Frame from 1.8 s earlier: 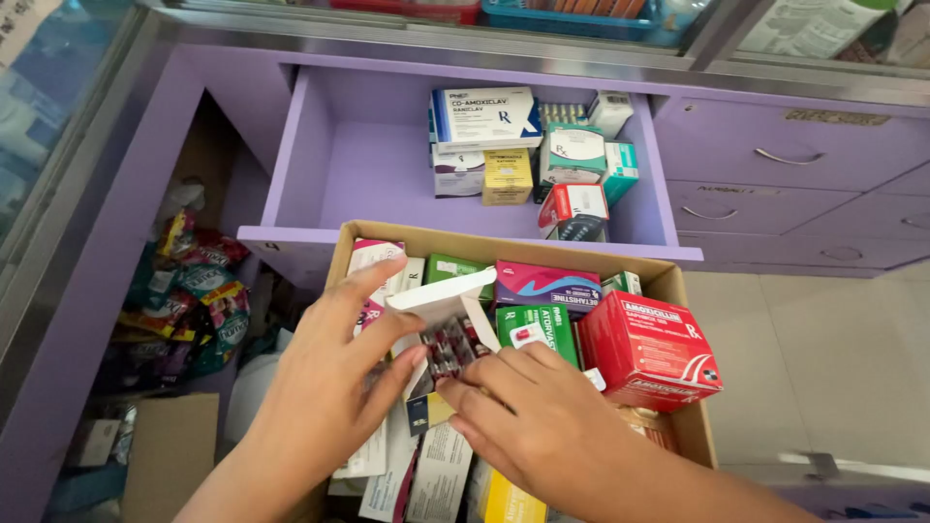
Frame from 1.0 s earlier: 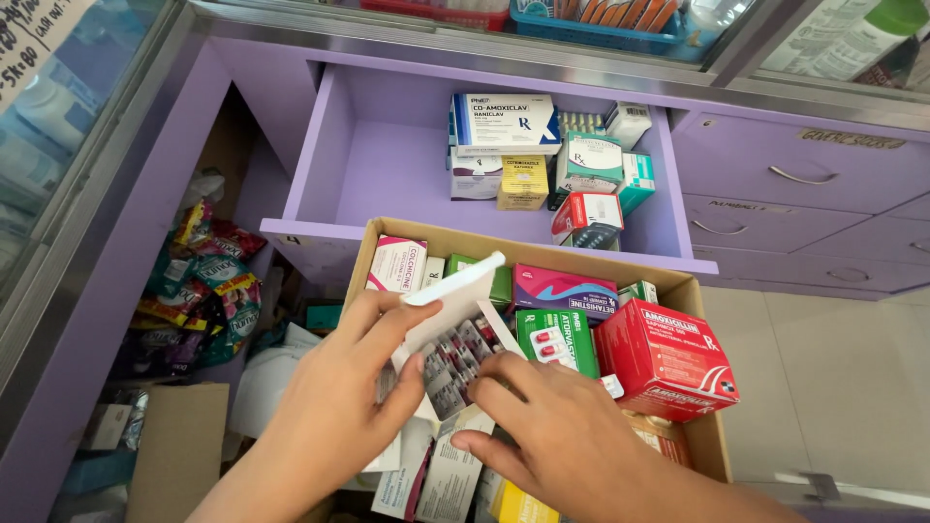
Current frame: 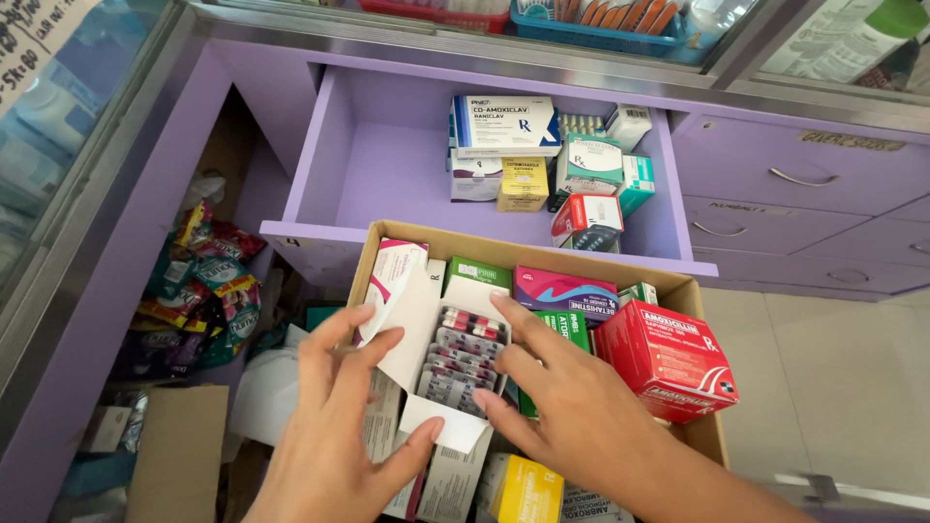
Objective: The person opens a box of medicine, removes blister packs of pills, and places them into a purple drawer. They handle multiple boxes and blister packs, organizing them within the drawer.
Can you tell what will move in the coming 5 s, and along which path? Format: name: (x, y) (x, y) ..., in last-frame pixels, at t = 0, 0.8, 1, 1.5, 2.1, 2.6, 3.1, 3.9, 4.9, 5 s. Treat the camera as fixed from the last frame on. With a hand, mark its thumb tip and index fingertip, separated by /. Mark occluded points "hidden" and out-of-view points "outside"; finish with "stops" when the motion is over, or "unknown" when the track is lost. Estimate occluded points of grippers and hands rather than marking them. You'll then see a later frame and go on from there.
white medicine box of capsules: (459, 363) (470, 368) (475, 367) (470, 367) (471, 367) (468, 372) (470, 371) (466, 370) (471, 381) (471, 378)
left hand: (432, 426)/(393, 332) (436, 415)/(416, 376) (451, 435)/(434, 384) (459, 417)/(436, 382) (457, 407)/(427, 392) (447, 417)/(429, 406) (452, 415)/(440, 388) stops
right hand: (483, 401)/(513, 376) (486, 407)/(512, 372) (486, 418)/(502, 376) (494, 407)/(495, 391) (508, 408)/(504, 403) (501, 409)/(498, 383) (504, 405)/(502, 389) (502, 407)/(490, 381) (502, 419)/(495, 400) (504, 415)/(490, 383)

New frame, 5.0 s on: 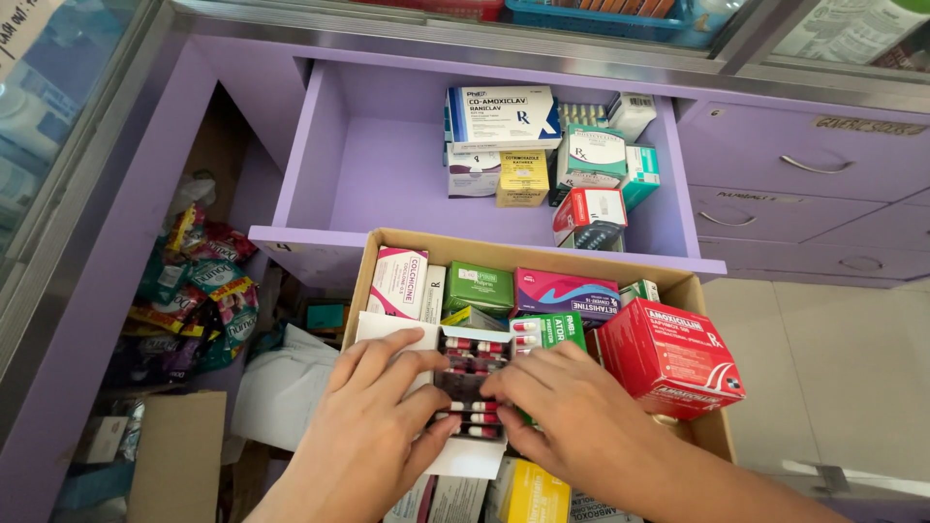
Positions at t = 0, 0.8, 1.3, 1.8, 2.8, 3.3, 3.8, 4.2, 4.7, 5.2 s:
left hand: (452, 426)/(441, 406) (454, 418)/(452, 378) (453, 424)/(441, 407) (449, 418)/(442, 398) (448, 414)/(446, 390) (450, 415)/(447, 384) (450, 411)/(454, 374) (450, 411)/(451, 370) (457, 412)/(455, 346) (465, 408)/(461, 326)
right hand: (507, 426)/(492, 394) (508, 423)/(488, 392) (508, 429)/(485, 401) (507, 417)/(488, 369) (509, 416)/(495, 390) (507, 415)/(493, 389) (506, 411)/(490, 376) (505, 404)/(497, 374) (505, 407)/(492, 352) (505, 400)/(486, 323)

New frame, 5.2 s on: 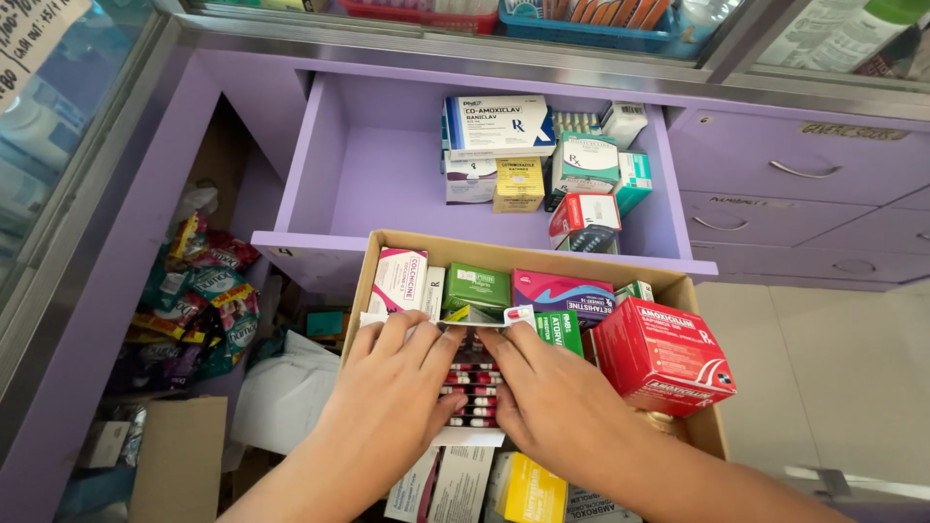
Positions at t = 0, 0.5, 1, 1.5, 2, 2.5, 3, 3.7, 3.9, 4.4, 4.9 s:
white medicine box of capsules: (471, 381) (474, 382) (478, 389) (480, 395) (476, 405) (472, 403) (440, 408) (452, 410) (454, 417) (469, 398) (471, 395)
blister pack of pink tablets: (519, 317) (519, 317) (519, 317) (508, 318) (502, 295) stops
left hand: (463, 404)/(460, 324) (466, 405)/(460, 337) (466, 413)/(464, 367) (456, 436)/(459, 370) (455, 448)/(465, 351) (438, 466)/(443, 439) (346, 437)/(377, 400) (416, 434)/(418, 346) (388, 405)/(425, 359) (433, 357)/(460, 342) (434, 361)/(455, 354)
right hand: (502, 397)/(484, 321) (506, 398)/(483, 328) (504, 404)/(495, 368) (499, 400)/(490, 361) (505, 413)/(487, 363) (509, 386)/(486, 348) (532, 428)/(517, 391) (524, 498)/(500, 461) (507, 502)/(481, 478) (483, 521)/(448, 484) (527, 475)/(500, 429)

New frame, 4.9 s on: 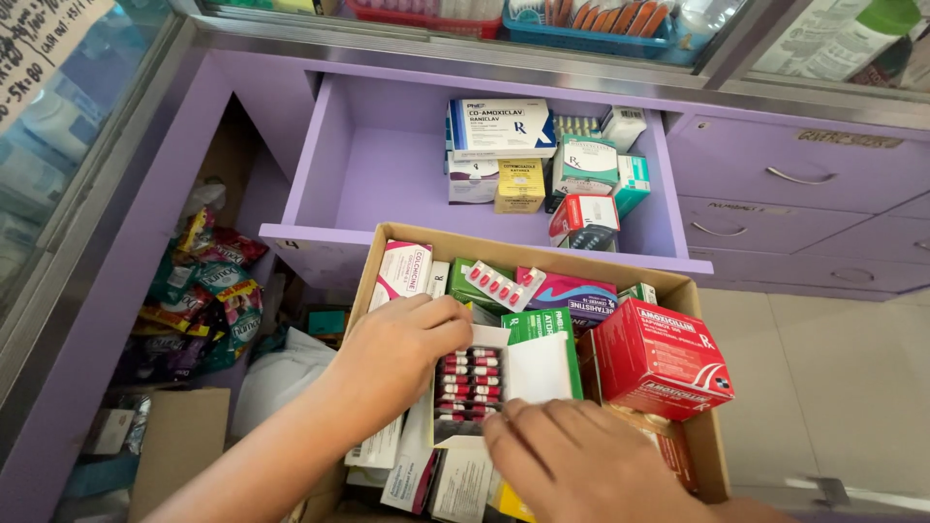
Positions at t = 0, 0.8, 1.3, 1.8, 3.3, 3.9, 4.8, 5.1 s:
white medicine box of capsules: (471, 384) (469, 388) (465, 393) (465, 395) (463, 420) (468, 437) (468, 410) (469, 402)
blister pack of red-white capsules: hidden hidden hidden hidden (479, 415) (480, 395) (468, 407) (470, 397)
left hand: (436, 351)/(456, 344) (447, 429)/(433, 407) (434, 417)/(430, 398) (433, 415)/(430, 398) (463, 472)/(462, 418) (462, 477)/(445, 401) (445, 418)/(436, 393) (443, 403)/(449, 385)
right hand: (524, 460)/(499, 415) (491, 423)/(505, 404) (495, 429)/(495, 401) (494, 417)/(499, 405) (489, 394)/(492, 375) (497, 415)/(493, 378) (491, 428)/(494, 398) (486, 432)/(502, 402)

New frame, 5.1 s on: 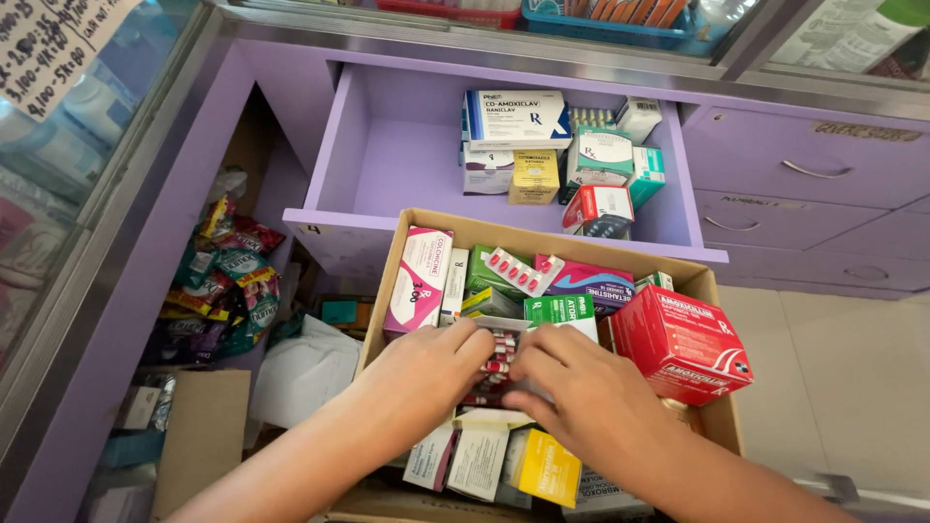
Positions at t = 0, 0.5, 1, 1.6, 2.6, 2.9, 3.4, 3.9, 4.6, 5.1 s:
white medicine box of capsules: (493, 375) (497, 383) (497, 381) (497, 369) (494, 385) (493, 389) (496, 388) (499, 390) (500, 408) (500, 408)
left hand: (467, 377)/(473, 359) (478, 393)/(474, 362) (466, 392)/(472, 369) (464, 376)/(473, 359) (473, 438)/(468, 404) (473, 442)/(467, 400) (472, 435)/(467, 405) (484, 421)/(475, 389) (497, 438)/(478, 367) (479, 382)/(453, 349)
right hand: (510, 402)/(526, 374) (526, 408)/(515, 381) (530, 413)/(517, 399) (532, 406)/(509, 379) (506, 434)/(507, 409) (510, 428)/(509, 407) (513, 415)/(519, 409) (519, 404)/(516, 388) (510, 397)/(491, 381) (530, 398)/(516, 348)

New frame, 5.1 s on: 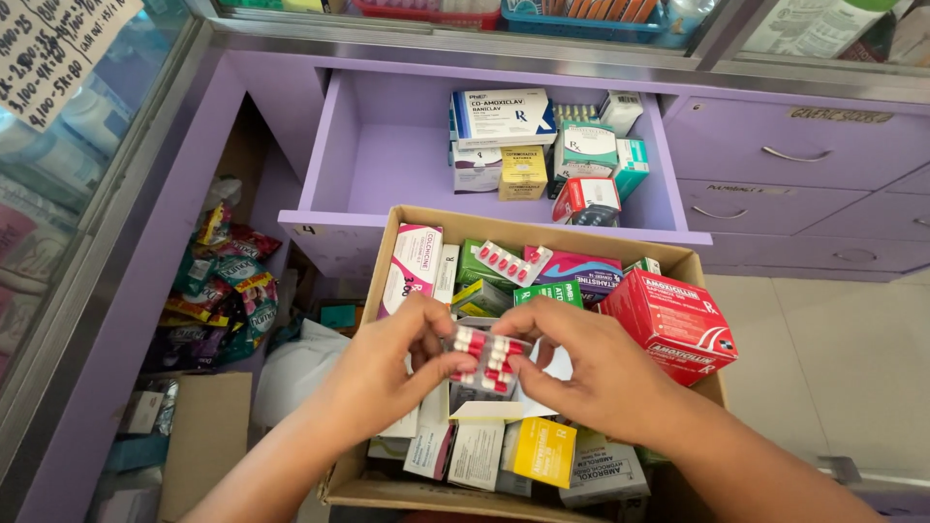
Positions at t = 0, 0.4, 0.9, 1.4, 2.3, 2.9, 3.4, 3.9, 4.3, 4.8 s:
blister pack of red-white capsules: (485, 360) (493, 378) (485, 396) (482, 410) hidden hidden hidden hidden hidden hidden
small blister pack of red-white capsules: hidden hidden hidden hidden hidden (481, 389) (478, 367) (499, 347) (494, 388) (484, 397)
left hand: (467, 364)/(441, 334) (473, 411)/(463, 355) (478, 446)/(477, 361) (466, 413)/(459, 399) (465, 403)/(460, 397) (469, 416)/(465, 373) (476, 402)/(444, 374) (474, 397)/(486, 364) (472, 417)/(460, 375) (468, 414)/(460, 386)
right hand: (515, 376)/(500, 328) (518, 389)/(516, 355) (509, 413)/(502, 380) (517, 419)/(514, 412) (500, 405)/(511, 397) (506, 398)/(514, 380) (501, 363)/(509, 335) (502, 375)/(498, 335) (506, 404)/(502, 375) (503, 414)/(501, 391)

